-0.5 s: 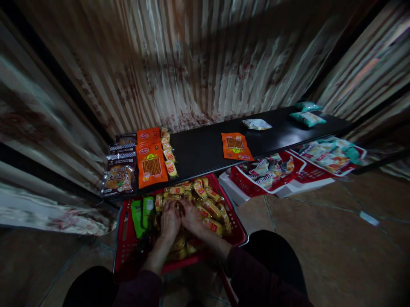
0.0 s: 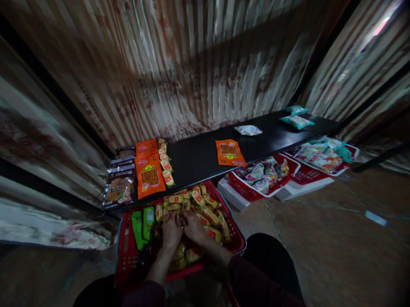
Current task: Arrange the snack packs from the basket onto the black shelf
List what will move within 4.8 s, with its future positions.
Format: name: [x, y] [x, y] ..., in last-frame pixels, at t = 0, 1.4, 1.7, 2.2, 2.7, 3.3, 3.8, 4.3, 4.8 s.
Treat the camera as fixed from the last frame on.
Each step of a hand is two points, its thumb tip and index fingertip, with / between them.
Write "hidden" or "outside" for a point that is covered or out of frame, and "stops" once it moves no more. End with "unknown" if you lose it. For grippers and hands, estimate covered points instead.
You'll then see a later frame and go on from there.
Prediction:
left hand: [175, 220]/[178, 214] [188, 219]/[190, 213] [188, 222]/[192, 218] [186, 212]/[187, 206] [194, 205]/[188, 194] [190, 204]/[191, 200] [189, 201]/[185, 198] [196, 200]/[196, 202] [199, 199]/[197, 198]
right hand: [183, 220]/[179, 218] [206, 213]/[202, 208] [203, 213]/[198, 209] [200, 211]/[194, 208] [201, 203]/[198, 197] [198, 191]/[198, 190] [197, 189]/[198, 190] [199, 189]/[200, 189] [201, 186]/[200, 189]

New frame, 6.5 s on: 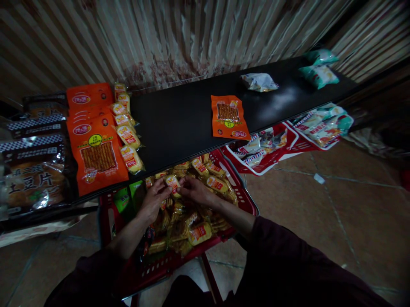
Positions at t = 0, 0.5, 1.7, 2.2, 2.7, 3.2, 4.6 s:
left hand: [174, 187]/[170, 178] [173, 185]/[170, 179] [170, 188]/[164, 176] [166, 187]/[164, 178] [167, 188]/[165, 186] [166, 188]/[162, 183] [172, 194]/[167, 179]
right hand: [176, 190]/[180, 186] [175, 190]/[175, 184] [177, 196]/[169, 185] [177, 194]/[170, 184] [175, 197]/[172, 181] [176, 198]/[170, 184] [176, 191]/[172, 179]

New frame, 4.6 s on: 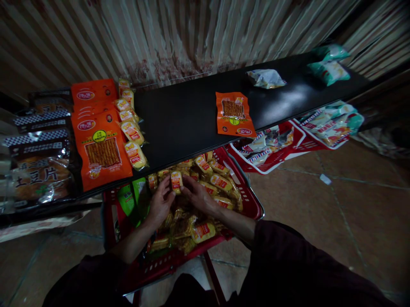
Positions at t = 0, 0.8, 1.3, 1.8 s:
small yellow snack pack with red label: [176, 182] [183, 178] [164, 106] [145, 82]
left hand: [176, 191]/[171, 176] [180, 192]/[176, 172] [168, 118]/[160, 100] [150, 88]/[146, 86]
right hand: [180, 188]/[176, 176] [189, 188]/[185, 170] [170, 118]/[167, 101] [153, 97]/[153, 82]

